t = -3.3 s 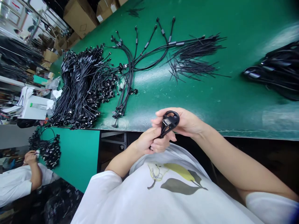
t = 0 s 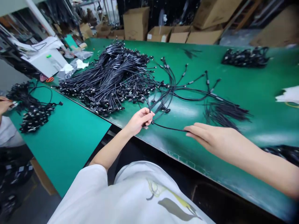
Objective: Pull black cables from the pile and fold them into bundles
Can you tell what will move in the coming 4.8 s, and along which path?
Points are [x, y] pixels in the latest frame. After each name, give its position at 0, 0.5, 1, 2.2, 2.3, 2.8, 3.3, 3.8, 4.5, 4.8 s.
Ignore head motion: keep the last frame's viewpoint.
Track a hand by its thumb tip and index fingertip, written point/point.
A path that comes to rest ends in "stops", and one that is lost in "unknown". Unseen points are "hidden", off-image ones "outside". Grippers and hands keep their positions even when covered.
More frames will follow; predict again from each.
black cable: [175, 129] [207, 126] [184, 141] [197, 162] [200, 164] [196, 166] [207, 164] [188, 140] [181, 160] [185, 160]
left hand: [154, 114]/[151, 116] [173, 134]/[178, 142] [183, 133]/[186, 132] [199, 168]/[189, 171] [202, 163]/[195, 172] [195, 157]/[199, 168] [203, 161]/[200, 169] [187, 138]/[187, 145] [185, 162]/[176, 167] [187, 159]/[179, 164]
right hand: [190, 135]/[185, 131] [226, 127]/[220, 122] [207, 165]/[200, 164] [206, 138]/[195, 141] [209, 136]/[196, 141] [206, 135]/[198, 142] [222, 137]/[209, 144] [182, 154]/[185, 139] [185, 163]/[185, 164] [192, 156]/[191, 158]

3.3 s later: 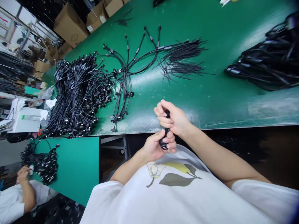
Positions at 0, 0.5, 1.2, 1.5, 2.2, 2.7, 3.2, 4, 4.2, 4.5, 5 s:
black cable: [165, 129] [148, 116] [155, 135] [159, 133] [154, 120] [154, 119] [157, 114] [155, 124] [155, 125] [146, 118] [146, 130]
black twist tie: [209, 73] [209, 73] [209, 73] [209, 73] [197, 72] [204, 74] [157, 120] [156, 127] [156, 128] [147, 119] [150, 130]
left hand: [165, 127]/[166, 135] [148, 115]/[151, 120] [156, 136]/[155, 143] [159, 131]/[157, 139] [152, 122]/[155, 129] [153, 122]/[158, 125] [155, 121]/[158, 110] [157, 126]/[160, 126] [157, 129]/[163, 123] [147, 121]/[151, 116] [140, 118]/[151, 126]
right hand: [160, 101]/[159, 111] [150, 132]/[142, 119] [159, 136]/[162, 135] [161, 126]/[164, 127] [201, 69]/[201, 70] [205, 72]/[205, 75] [159, 124]/[163, 126] [158, 130]/[158, 128] [156, 129]/[160, 130] [149, 122]/[152, 124] [150, 130]/[157, 133]

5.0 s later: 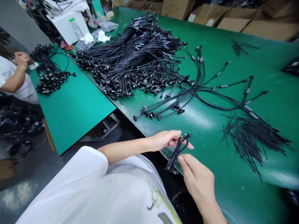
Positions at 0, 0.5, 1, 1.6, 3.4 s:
black cable: [177, 152] [183, 149] [184, 143] [189, 141] [193, 143]
black twist tie: [178, 155] [184, 148] [186, 145] [195, 143] [198, 145]
left hand: [185, 139]/[188, 156] [186, 147]/[190, 147] [195, 145]/[194, 144] [193, 139]/[194, 148] [205, 142]/[207, 148]
right hand: [184, 157]/[182, 164] [187, 150]/[183, 157] [200, 154]/[202, 150] [188, 156]/[198, 146] [184, 153]/[186, 156]

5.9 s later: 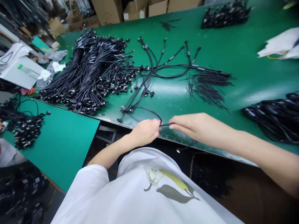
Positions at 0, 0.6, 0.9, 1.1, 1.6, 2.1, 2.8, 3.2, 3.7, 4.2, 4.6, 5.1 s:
black cable: [166, 124] [156, 99] [162, 109] [170, 126] [172, 122] [175, 135] [170, 132] [173, 141] [178, 127] [181, 118] [178, 123] [171, 127]
black twist tie: hidden hidden hidden hidden hidden hidden hidden hidden hidden [190, 114] [175, 126] [170, 128]
left hand: [161, 129]/[164, 128] [118, 103]/[123, 95] [152, 117]/[156, 115] [171, 132]/[173, 135] [168, 121]/[166, 128] [175, 134]/[175, 143] [172, 133]/[169, 137] [175, 142]/[169, 146] [176, 129]/[173, 136] [181, 120]/[179, 124] [178, 125]/[176, 118] [181, 132]/[175, 124]
right hand: [170, 129]/[172, 131] [200, 115]/[193, 113] [187, 134]/[192, 140] [179, 127]/[177, 128] [182, 112]/[177, 120] [179, 110]/[173, 118] [178, 129]/[174, 124] [178, 141]/[179, 144] [208, 102]/[201, 104] [198, 113]/[194, 115] [180, 132]/[177, 133] [174, 135]/[172, 131]

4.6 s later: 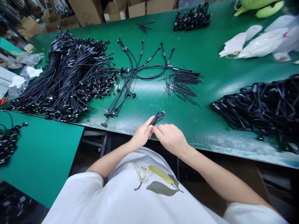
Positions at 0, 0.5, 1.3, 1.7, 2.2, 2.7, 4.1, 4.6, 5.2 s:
black cable: [155, 122] [150, 127] [153, 120] [163, 110] [155, 118] [149, 117] hidden hidden hidden
black cable: hidden hidden hidden hidden hidden hidden [126, 75] [132, 66] [148, 113]
black twist tie: [153, 126] [148, 127] [152, 119] [162, 109] [157, 117] [149, 117] hidden hidden hidden
left hand: [155, 124]/[155, 117] [156, 131]/[154, 123] [155, 119]/[156, 120] [158, 126]/[163, 128] [160, 124]/[156, 118] [155, 117]/[157, 115] [128, 112]/[128, 112] [99, 115]/[100, 120] [127, 122]/[134, 130]
right hand: [156, 131]/[155, 132] [152, 134]/[151, 131] [155, 120]/[155, 122] [161, 111]/[161, 116] [159, 120]/[159, 123] [162, 122]/[164, 127] [148, 99]/[144, 86] unknown

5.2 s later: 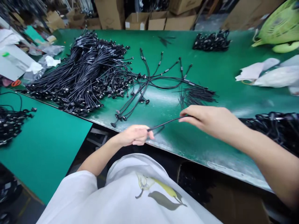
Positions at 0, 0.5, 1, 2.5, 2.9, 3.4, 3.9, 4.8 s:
black cable: [168, 122] [157, 127] [161, 127] [163, 146] [166, 144] [175, 127] [175, 125] [178, 145]
black twist tie: hidden hidden hidden [215, 121] [215, 121] [206, 119] [193, 119] [187, 141]
left hand: [147, 127]/[151, 136] [159, 132]/[161, 134] [153, 121]/[155, 131] [169, 142]/[161, 149] [168, 146]/[162, 148] [176, 128]/[169, 133] [178, 128]/[172, 134] [172, 142]/[176, 155]
right hand: [180, 120]/[180, 119] [163, 143]/[166, 147] [164, 119]/[163, 126] [162, 146]/[165, 146] [168, 145]/[169, 147] [208, 121]/[213, 125] [192, 128]/[196, 131] [199, 135]/[190, 136]

